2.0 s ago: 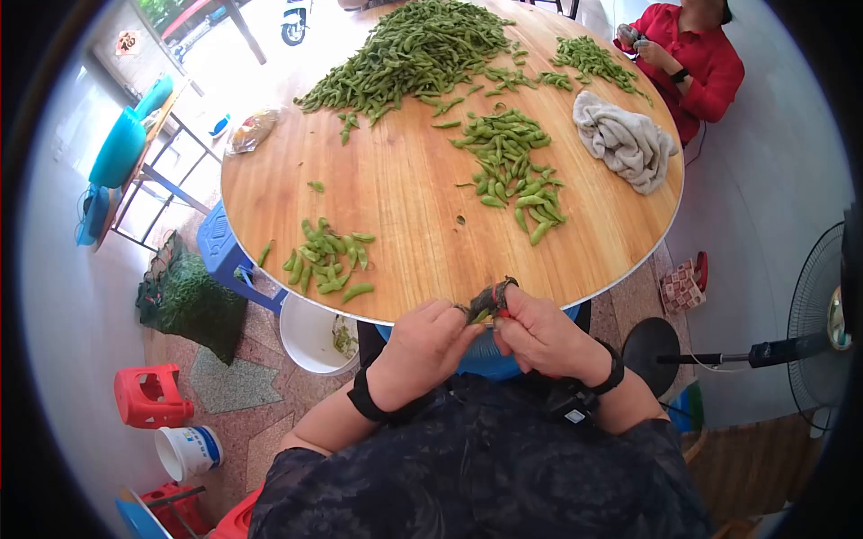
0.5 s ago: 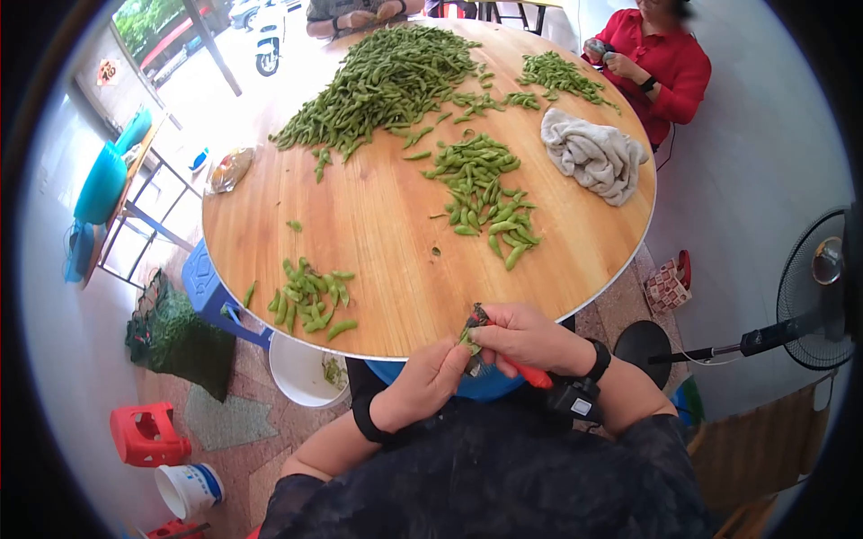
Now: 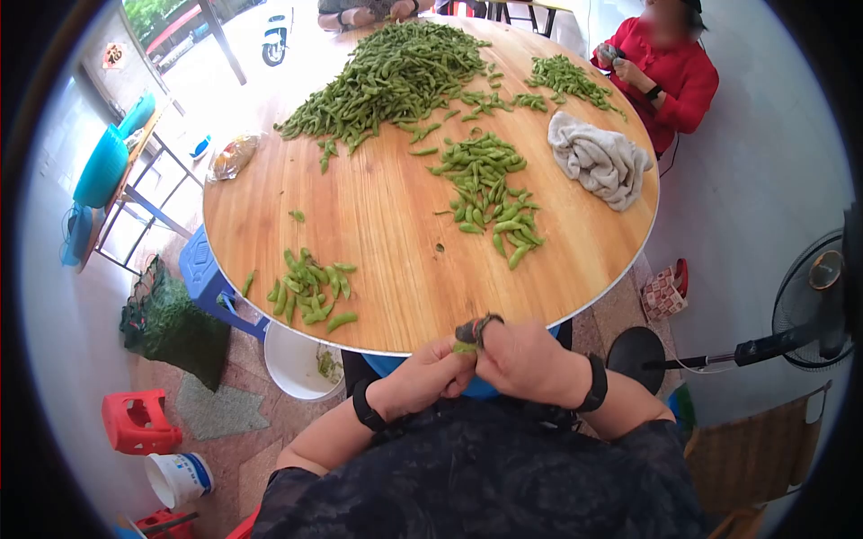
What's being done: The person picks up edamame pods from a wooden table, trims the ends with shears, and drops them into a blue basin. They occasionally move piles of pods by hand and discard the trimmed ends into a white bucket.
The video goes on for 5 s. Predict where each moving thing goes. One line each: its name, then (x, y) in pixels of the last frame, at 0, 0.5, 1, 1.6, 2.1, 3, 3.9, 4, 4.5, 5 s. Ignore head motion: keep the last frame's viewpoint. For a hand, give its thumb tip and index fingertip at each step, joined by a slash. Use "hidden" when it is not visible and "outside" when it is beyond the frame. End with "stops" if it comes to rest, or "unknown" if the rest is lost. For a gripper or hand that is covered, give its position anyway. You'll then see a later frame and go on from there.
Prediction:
red-handled shears: (483, 340) hidden hidden (536, 281) (531, 305) (494, 354) (485, 354) (488, 357) (500, 370) hidden
green edamame pod: (464, 349) (399, 316) (349, 289) stops
green edamame pod: hidden hidden hidden (516, 281) (466, 334) (466, 352) (470, 359) (465, 366) (471, 375) (464, 375)
left hand: (470, 355)/(472, 371) (467, 364)/(465, 383) (439, 357)/(445, 332) (457, 377)/(456, 393) (467, 349)/(467, 365) (469, 373)/(463, 377) (472, 377)/(467, 380) (477, 370)/(471, 376) (463, 376)/(463, 389) (469, 378)/(471, 381)
right hand: (484, 356)/(479, 339) (449, 378)/(452, 368) (437, 277)/(446, 271) (531, 291)/(534, 270) (519, 320)/(506, 297) (488, 359)/(477, 358) (483, 360)/(490, 354) (478, 374)/(487, 362) (483, 375)/(482, 372) (475, 377)/(485, 366)

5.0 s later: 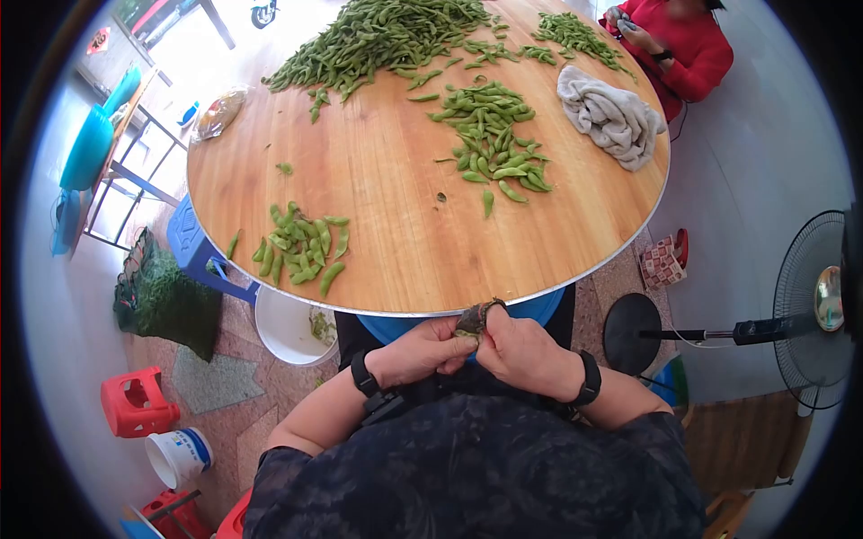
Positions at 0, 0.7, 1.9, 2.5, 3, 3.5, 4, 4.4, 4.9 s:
red-handled shears: hidden hidden (491, 284) (486, 312) (505, 302) (499, 289) hidden hidden hidden
green edamame pod: hidden hidden (463, 287) (473, 315) (479, 307) (474, 296) hidden hidden hidden
left hand: (473, 341)/(476, 344) (445, 331)/(452, 304) (461, 305)/(451, 308) (465, 310)/(464, 322) (466, 307)/(477, 320) (464, 297)/(473, 306) (483, 294)/(482, 303) (486, 300)/(482, 320) (473, 330)/(486, 327)
right hand: (481, 340)/(492, 329) (474, 192)/(482, 183) (487, 294)/(488, 286) (488, 318)/(485, 303) (490, 315)/(480, 300) (490, 297)/(491, 294) (493, 298)/(499, 287) (490, 300)/(498, 286) (478, 341)/(473, 318)

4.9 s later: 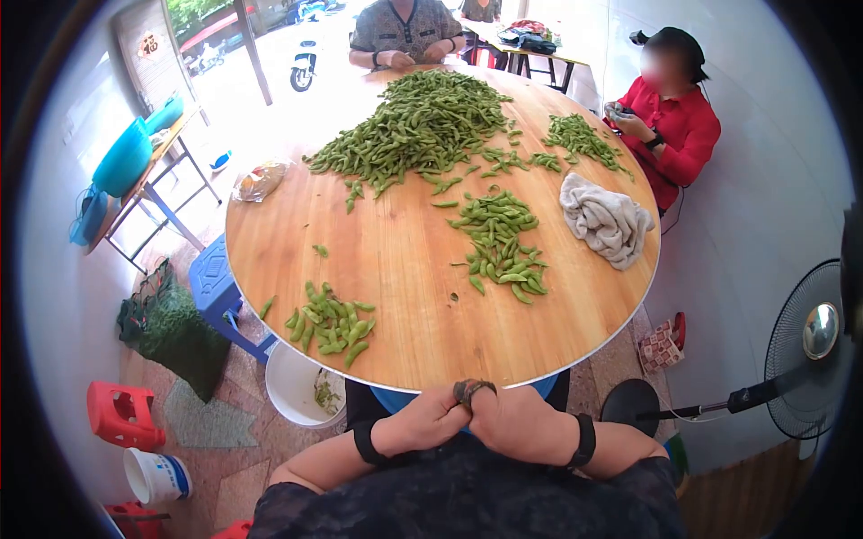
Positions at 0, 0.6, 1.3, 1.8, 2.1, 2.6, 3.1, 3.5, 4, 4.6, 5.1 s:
red-handled shears: hidden hidden hidden (494, 294) (495, 346) (490, 351) (485, 370) (484, 374) hidden hidden hidden
green edamame pod: hidden hidden hidden hidden (461, 355) (456, 355) (462, 370) (467, 375) (474, 382) (456, 374) hidden
left hand: (473, 406)/(484, 404) (469, 414)/(475, 421) (451, 407)/(450, 395) (439, 429)/(438, 429) (451, 356)/(467, 359) (452, 365)/(458, 376) (455, 379)/(450, 389) (458, 379)/(449, 385) (474, 385)/(465, 394) (455, 379)/(454, 395) (443, 417)/(438, 404)
right hand: (477, 414)/(474, 395) (464, 424)/(462, 413) (426, 328)/(432, 315) (487, 301)/(493, 293) (469, 345)/(464, 326) (491, 360)/(493, 357) (485, 380)/(489, 375) (480, 378)/(477, 373) (489, 374)/(490, 368) (469, 369)/(477, 360) (484, 246)/(492, 242)

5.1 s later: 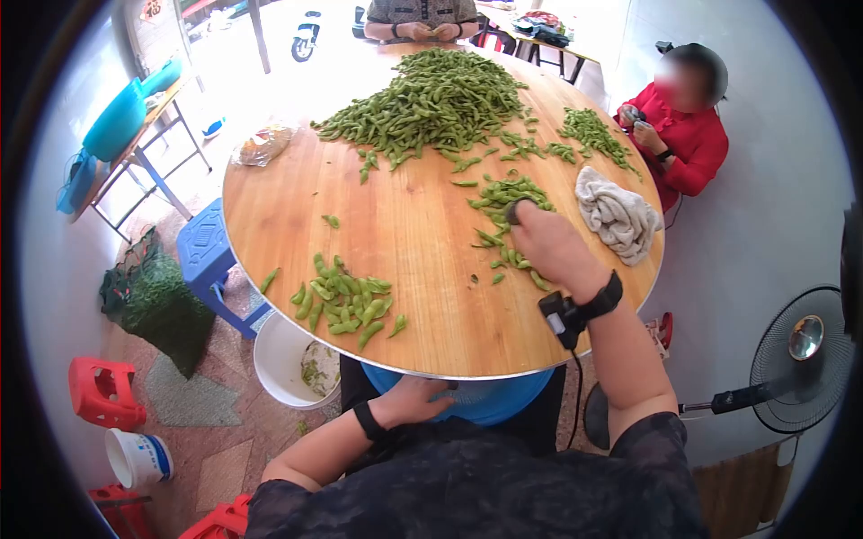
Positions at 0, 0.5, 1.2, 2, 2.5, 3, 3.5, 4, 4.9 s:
red-handled shears: hidden hidden (526, 306) hidden hidden (513, 356) (503, 304) (493, 256) (493, 263)
green edamame pod: hidden hidden (489, 322) (493, 342) (497, 366) (474, 339) hidden hidden hidden
left hand: (454, 402)/(447, 388) (488, 424)/(494, 415) (486, 330)/(487, 342) (488, 351)/(473, 358) (488, 353)/(493, 368) (461, 348)/(454, 351) (378, 297)/(374, 283) (474, 342)/(463, 341) (396, 292)/(384, 296)
right hand: (515, 230)/(522, 226) (522, 258)/(522, 252) (520, 313)/(519, 310) (508, 350)/(512, 338) (503, 366)/(500, 356) (498, 367)/(495, 347) (503, 260)/(503, 252) (487, 262)/(491, 255) (508, 228)/(515, 222)

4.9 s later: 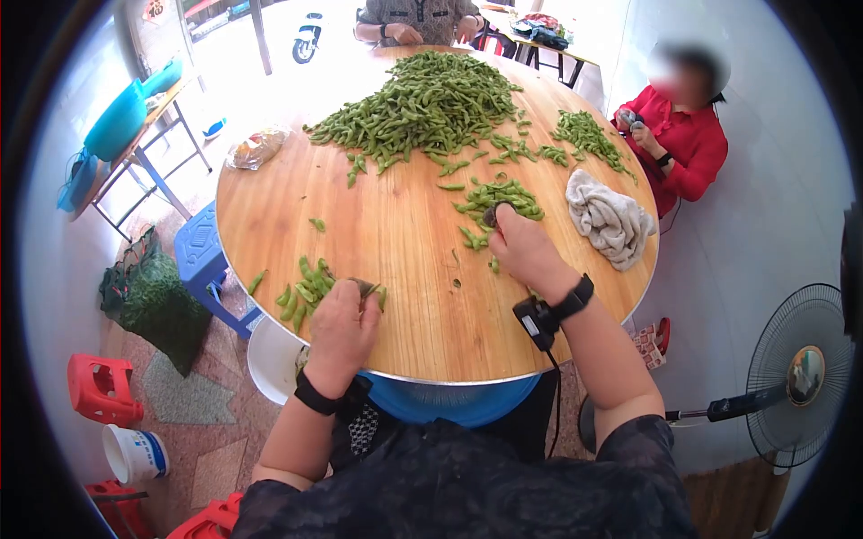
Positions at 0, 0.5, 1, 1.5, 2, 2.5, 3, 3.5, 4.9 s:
red-handled shears: (471, 268) (470, 272) (514, 340) (497, 356) (495, 356) (496, 362) (497, 368) (491, 390) hidden
green edamame pod: hidden (452, 274) (462, 322) (467, 336) (474, 359) (475, 372) (476, 379) (464, 399) (465, 411)
left hand: (373, 296)/(362, 299) (405, 301)/(414, 318) (452, 334)/(459, 343) (466, 351)/(466, 362) (469, 372)/(451, 372) (475, 388)/(453, 384) (472, 371)/(479, 390) (484, 400)/(474, 418) (470, 419)/(486, 415)
right hand: (490, 232)/(497, 226) (457, 280)/(454, 256) (505, 308)/(487, 300) (488, 352)/(476, 350) (493, 358)/(486, 357) (488, 368)/(493, 360) (487, 373)/(490, 369) (487, 401)/(495, 386) (479, 413)/(483, 397)

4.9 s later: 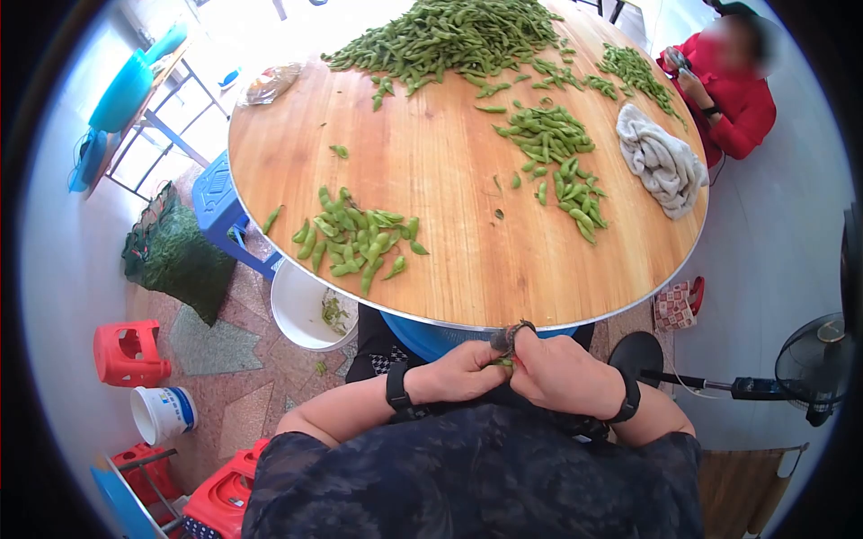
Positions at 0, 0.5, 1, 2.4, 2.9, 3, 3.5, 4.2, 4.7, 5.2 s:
red-handled shears: hidden hidden (536, 326) (567, 262) (617, 232) (612, 235) (574, 252) (570, 252) (561, 318) (577, 341)
green edamame pod: (502, 361) (487, 364) (514, 337) (388, 198) stops
green edamame pod: hidden hidden hidden hidden hidden hidden (540, 235) (518, 263) (530, 285) (549, 316)
left hand: (508, 373)/(525, 369) (491, 365)/(504, 367) (469, 354)/(473, 361) (470, 365)/(458, 361) (480, 392)/(474, 383) (483, 397)/(475, 386) (492, 262)/(510, 248) (510, 281)/(510, 295) (517, 305)/(504, 309) (535, 322)/(533, 342)
right hand: (519, 368)/(525, 349) (497, 377)/(495, 353) (535, 335)/(543, 318) (560, 266)/(560, 255) (610, 233)/(620, 233) (595, 223)/(603, 220) (547, 243)/(543, 241) (566, 253)/(564, 247) (552, 300)/(543, 299) (562, 314)/(551, 320)

